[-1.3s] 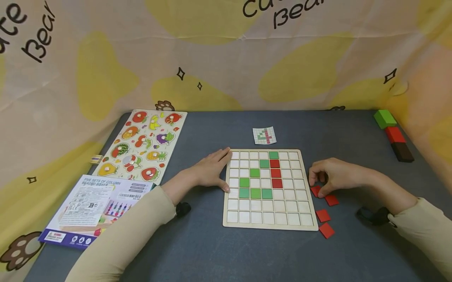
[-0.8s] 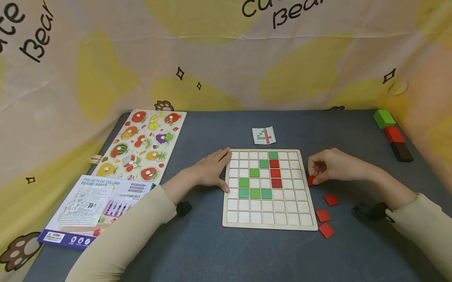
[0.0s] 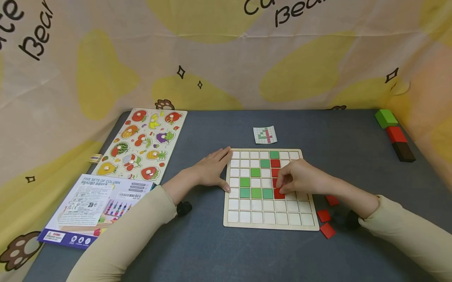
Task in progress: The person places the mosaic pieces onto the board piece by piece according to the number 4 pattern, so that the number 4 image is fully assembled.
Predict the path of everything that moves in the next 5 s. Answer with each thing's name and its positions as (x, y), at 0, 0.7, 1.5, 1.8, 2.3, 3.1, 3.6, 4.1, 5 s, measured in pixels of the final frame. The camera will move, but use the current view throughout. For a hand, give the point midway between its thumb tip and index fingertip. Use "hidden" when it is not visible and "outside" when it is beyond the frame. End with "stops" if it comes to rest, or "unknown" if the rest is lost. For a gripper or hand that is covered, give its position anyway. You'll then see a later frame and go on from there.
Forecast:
red square mosaic tile: (333, 201) (333, 201) (327, 196) (316, 186) (286, 200) (281, 205) stops
red square mosaic tile: (324, 215) (324, 215) (324, 215) (324, 215) (324, 215) (324, 215) (324, 215) (322, 214) (293, 203)
right hand: (278, 192) (302, 192) (324, 200) (314, 191) (280, 198) (284, 205) (322, 217) (316, 217) (290, 202)

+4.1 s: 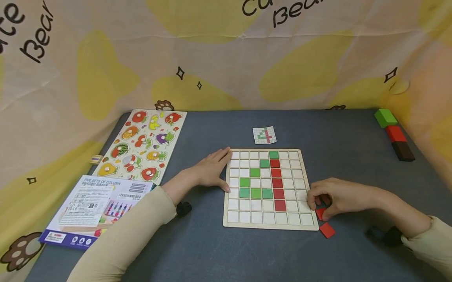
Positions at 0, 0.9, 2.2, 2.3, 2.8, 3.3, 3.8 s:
red square mosaic tile: (321, 214) (292, 202) (282, 218) stops
red square mosaic tile: (327, 230) (327, 230) (327, 230) (327, 230) (323, 211) (322, 188) (299, 182)
right hand: (315, 217) (289, 202) (311, 218) (319, 223) (319, 213) (319, 191) (297, 182)

